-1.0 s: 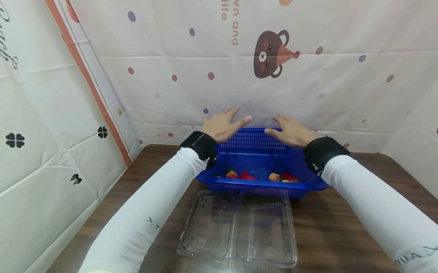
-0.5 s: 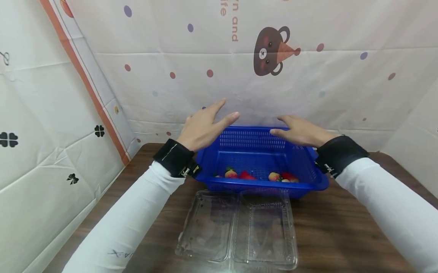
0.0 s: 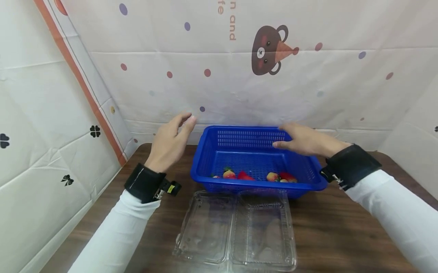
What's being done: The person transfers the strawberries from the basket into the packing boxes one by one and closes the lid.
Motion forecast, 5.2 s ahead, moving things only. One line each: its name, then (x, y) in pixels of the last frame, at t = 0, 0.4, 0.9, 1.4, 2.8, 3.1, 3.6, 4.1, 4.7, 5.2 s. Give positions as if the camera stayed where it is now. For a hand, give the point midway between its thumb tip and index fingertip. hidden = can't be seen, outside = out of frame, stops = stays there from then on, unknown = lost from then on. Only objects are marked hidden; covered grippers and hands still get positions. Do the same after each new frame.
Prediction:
left hand: (193, 117) (178, 144) (187, 171) (196, 193) stops
right hand: (278, 136) (279, 148) (281, 158) (281, 165) (279, 175) (278, 176) stops

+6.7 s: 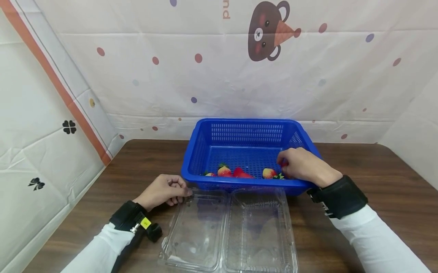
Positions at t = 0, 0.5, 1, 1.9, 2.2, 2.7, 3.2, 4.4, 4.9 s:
red strawberry with green leaves: (285, 162) (284, 160) (283, 155) (277, 158) (274, 164) (264, 179) (255, 192) (243, 222) (240, 235)
right hand: (282, 168) (281, 165) (279, 158) (269, 161) (263, 168) (254, 183) (245, 198) (238, 232) (236, 246)

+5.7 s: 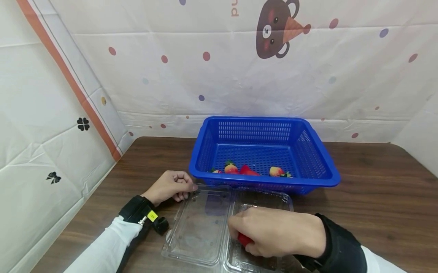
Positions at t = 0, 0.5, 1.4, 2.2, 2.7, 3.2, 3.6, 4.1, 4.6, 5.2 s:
red strawberry with green leaves: (246, 240) (244, 243) (245, 248) (253, 260) stops
right hand: (243, 251) (241, 252) (242, 256) (245, 239) (258, 200) (268, 179) (275, 171) (278, 170) (282, 169) (285, 170)

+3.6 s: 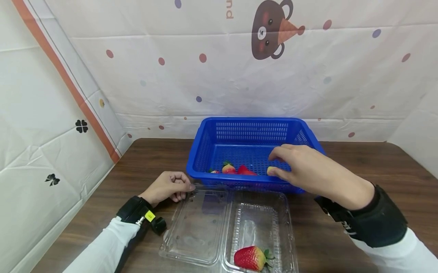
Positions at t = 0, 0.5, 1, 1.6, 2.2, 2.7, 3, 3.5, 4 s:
right hand: (271, 170) (274, 169) (278, 169) (282, 170) (284, 175) (284, 177) stops

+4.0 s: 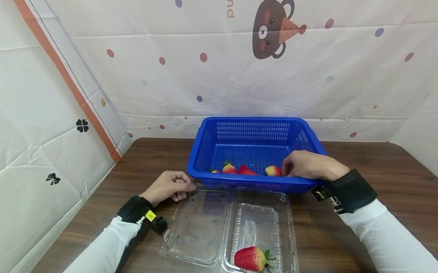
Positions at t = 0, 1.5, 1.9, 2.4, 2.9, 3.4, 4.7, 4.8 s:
red strawberry with green leaves: hidden (284, 168) (279, 165) (277, 163) (276, 163) (276, 166) (264, 191) (262, 194)
right hand: (286, 180) (281, 174) (276, 172) (274, 170) (271, 169) (268, 172) (255, 201) (253, 204)

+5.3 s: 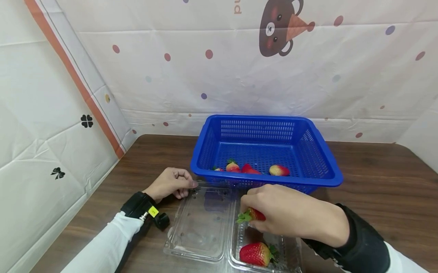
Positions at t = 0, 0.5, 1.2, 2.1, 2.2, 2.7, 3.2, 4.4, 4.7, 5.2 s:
red strawberry with green leaves: (255, 215) (253, 222) (251, 228) (251, 231) (251, 231) (251, 231) (252, 231) (259, 233) stops
right hand: (247, 226) (246, 233) (248, 238) (249, 239) (249, 239) (249, 239) (249, 239) (257, 211) (259, 203) (270, 182)

